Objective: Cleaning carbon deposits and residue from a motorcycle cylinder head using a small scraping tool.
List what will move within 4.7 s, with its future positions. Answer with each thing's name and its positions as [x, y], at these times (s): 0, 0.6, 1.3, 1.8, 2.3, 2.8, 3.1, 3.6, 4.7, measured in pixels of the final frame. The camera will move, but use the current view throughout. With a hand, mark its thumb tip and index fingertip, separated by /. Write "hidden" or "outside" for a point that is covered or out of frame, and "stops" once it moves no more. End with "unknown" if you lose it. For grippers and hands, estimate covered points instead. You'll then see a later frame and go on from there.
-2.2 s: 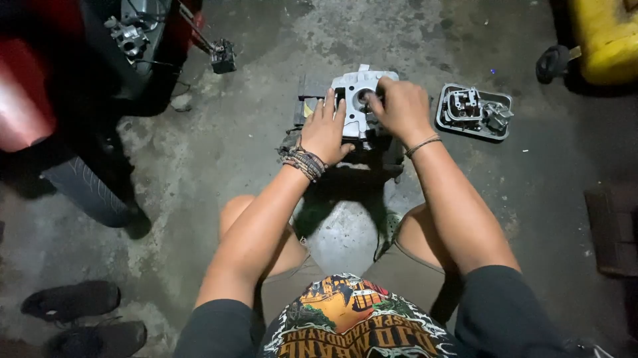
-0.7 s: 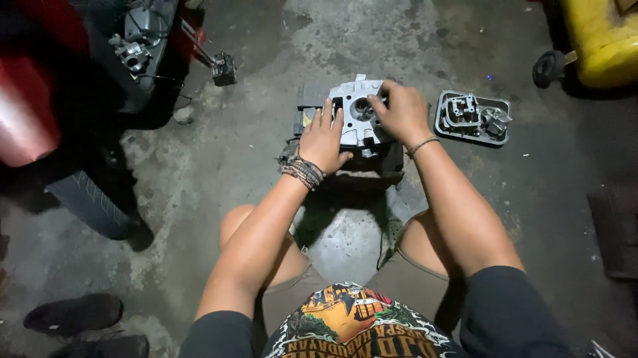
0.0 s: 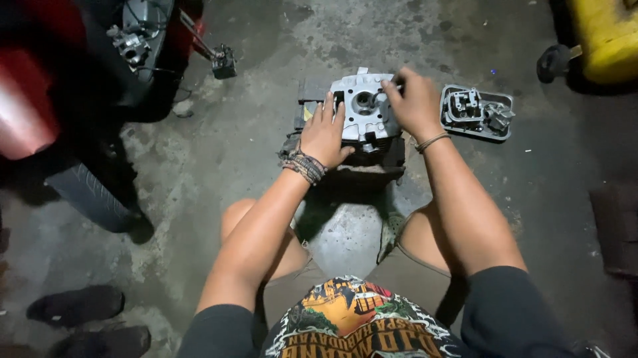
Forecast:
small metal scraping tool: [395, 83] [377, 95] [368, 100] [365, 99] [363, 101] [377, 97] [378, 102] [374, 98] [369, 101]
right hand: [387, 86]/[393, 89] [373, 96]/[382, 95] [375, 108]/[379, 103] [367, 109]/[371, 108] [370, 112]/[371, 110] [386, 104]/[386, 103] [383, 110]/[383, 94] [377, 106]/[381, 96] [373, 109]/[373, 101]

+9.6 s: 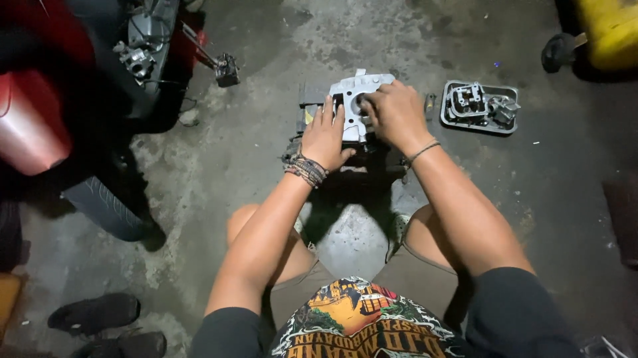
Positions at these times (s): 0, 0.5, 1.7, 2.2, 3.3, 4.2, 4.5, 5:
small metal scraping tool: [365, 100] [412, 85] [397, 100] [394, 90] [379, 99] [382, 100] [369, 97] [368, 100]
left hand: [351, 152]/[339, 106] [350, 147]/[339, 101] [336, 138]/[321, 103] [341, 140]/[335, 100] stops
right hand: [368, 106]/[368, 101] [401, 85]/[400, 90] [382, 105]/[396, 115] [385, 91]/[390, 94] [372, 104]/[381, 105] [377, 104]/[388, 108] [368, 100]/[377, 97] [370, 104]/[375, 100]

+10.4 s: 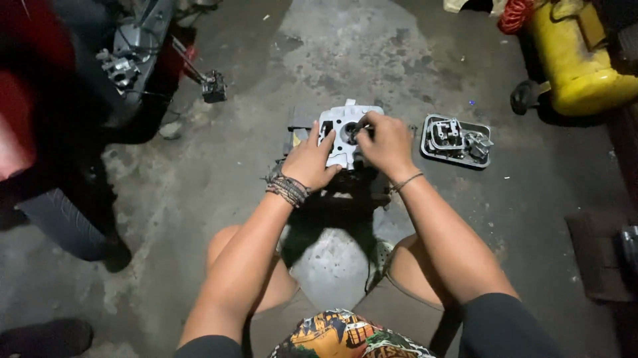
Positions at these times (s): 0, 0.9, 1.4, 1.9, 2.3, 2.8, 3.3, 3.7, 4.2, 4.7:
small metal scraping tool: [359, 127] [373, 122] [361, 130] stops
right hand: [365, 135]/[364, 130] [380, 130]/[377, 123] [365, 138]/[365, 133] [369, 134]/[367, 128] [366, 142]/[368, 135] [364, 144]/[372, 137] [369, 139]/[371, 132] [364, 142]/[368, 135] [368, 134]/[365, 128] [369, 138]/[369, 131]

